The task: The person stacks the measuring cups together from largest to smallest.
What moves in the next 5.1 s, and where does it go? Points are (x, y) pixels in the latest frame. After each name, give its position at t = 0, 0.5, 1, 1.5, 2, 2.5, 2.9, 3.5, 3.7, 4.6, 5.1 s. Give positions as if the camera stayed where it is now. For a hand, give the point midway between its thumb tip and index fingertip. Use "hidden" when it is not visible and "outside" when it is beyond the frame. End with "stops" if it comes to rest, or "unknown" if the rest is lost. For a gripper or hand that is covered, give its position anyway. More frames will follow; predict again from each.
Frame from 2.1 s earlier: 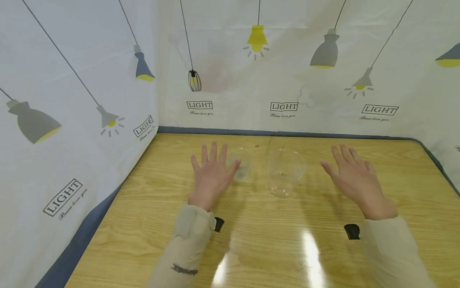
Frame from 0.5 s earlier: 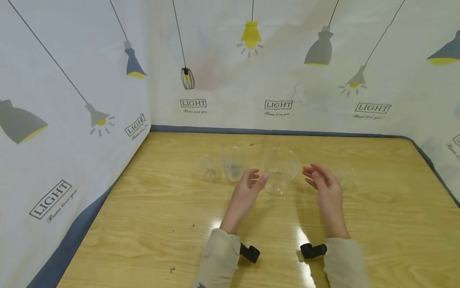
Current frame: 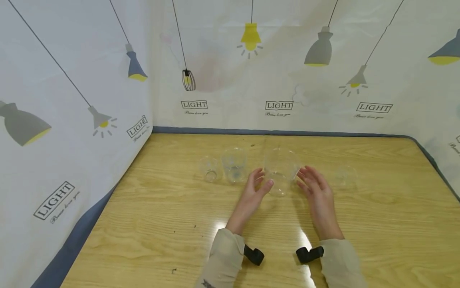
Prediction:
right hand: (304, 170) (301, 173) (296, 175) (293, 176) (293, 176) (293, 176) (294, 176) (296, 177) (294, 177) stops

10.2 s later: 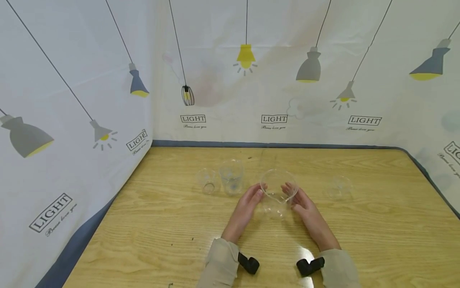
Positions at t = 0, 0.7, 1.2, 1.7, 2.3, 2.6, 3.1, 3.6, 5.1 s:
left hand: (261, 185) (261, 186) (262, 187) (263, 187) (263, 188) (263, 188) (263, 188) (257, 186) (239, 187)
right hand: (287, 191) (283, 192) (282, 192) (282, 192) (280, 194) stops

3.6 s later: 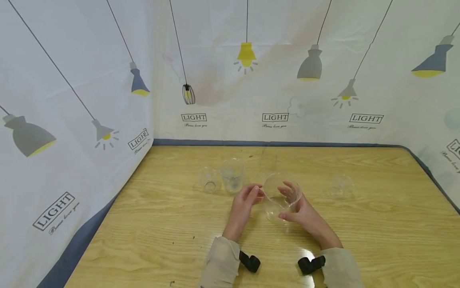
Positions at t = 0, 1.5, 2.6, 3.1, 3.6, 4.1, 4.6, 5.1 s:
left hand: (258, 184) (240, 186) (235, 182) (232, 180) (228, 179) (227, 178) stops

